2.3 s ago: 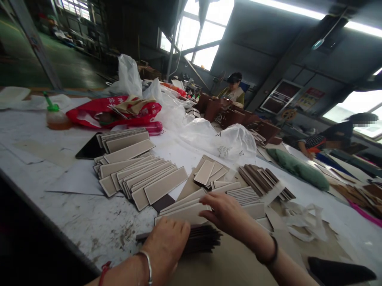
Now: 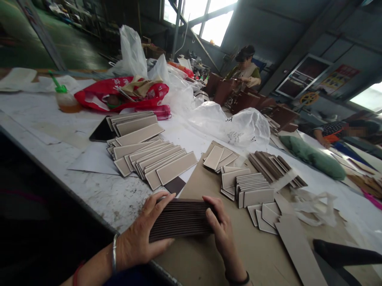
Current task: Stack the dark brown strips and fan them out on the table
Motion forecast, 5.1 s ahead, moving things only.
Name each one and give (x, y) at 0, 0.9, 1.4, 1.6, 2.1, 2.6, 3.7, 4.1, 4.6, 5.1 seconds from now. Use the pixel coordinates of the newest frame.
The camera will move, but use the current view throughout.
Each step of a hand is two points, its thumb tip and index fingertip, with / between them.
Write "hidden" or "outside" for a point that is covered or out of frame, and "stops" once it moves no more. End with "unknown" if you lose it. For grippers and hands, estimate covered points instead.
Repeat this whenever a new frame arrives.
stack of dark brown strips: (180, 219) (187, 217) (190, 217) (190, 216) (190, 217) (190, 213) (186, 211) (187, 211) (188, 209) (191, 210)
small bunch of brown strips with beige faces: hidden (268, 211) (253, 192) (235, 187) (194, 191) hidden hidden hidden hidden hidden
right hand: (209, 209)/(203, 199) (247, 197)/(244, 182) (263, 202)/(261, 200) (242, 196)/(244, 195) (195, 197)/(199, 192) (233, 184)/(220, 180) (216, 201)/(208, 193) (216, 197)/(210, 191) (212, 195)/(207, 192) (229, 199)/(216, 190)

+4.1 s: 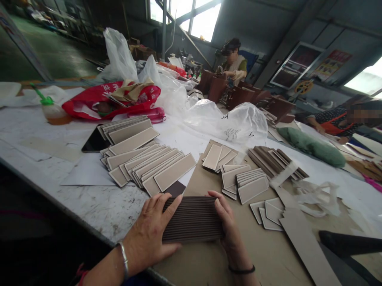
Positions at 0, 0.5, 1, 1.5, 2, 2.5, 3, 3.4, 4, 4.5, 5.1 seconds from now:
left hand: (174, 238)/(180, 197) (183, 238)/(180, 195) (184, 233)/(186, 195) stops
right hand: (217, 201)/(210, 194) (213, 199)/(207, 196) (231, 201)/(217, 192) (229, 244)/(225, 225) (229, 245)/(226, 226) (226, 247)/(224, 231) (223, 254)/(224, 235) (228, 239)/(227, 220) (228, 235)/(223, 214) (228, 235)/(223, 216) (229, 237)/(223, 218)

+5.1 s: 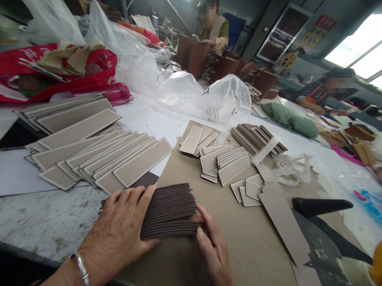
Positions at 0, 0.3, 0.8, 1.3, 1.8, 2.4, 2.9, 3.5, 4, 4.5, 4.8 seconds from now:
right hand: (202, 228)/(198, 206) (200, 228)/(198, 207) (198, 229)/(198, 209) (195, 229)/(197, 212) (195, 229)/(198, 214) (198, 224)/(198, 213) (200, 214)/(197, 197) (199, 213)/(194, 198) (197, 215)/(194, 200) stops

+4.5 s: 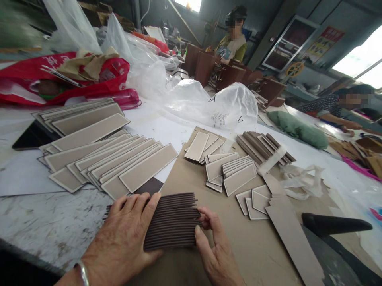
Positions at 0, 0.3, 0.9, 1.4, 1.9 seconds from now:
right hand: (200, 228)/(197, 211) (200, 226)/(199, 213) (200, 224)/(198, 213) (198, 223)/(197, 199) (194, 225)/(194, 203)

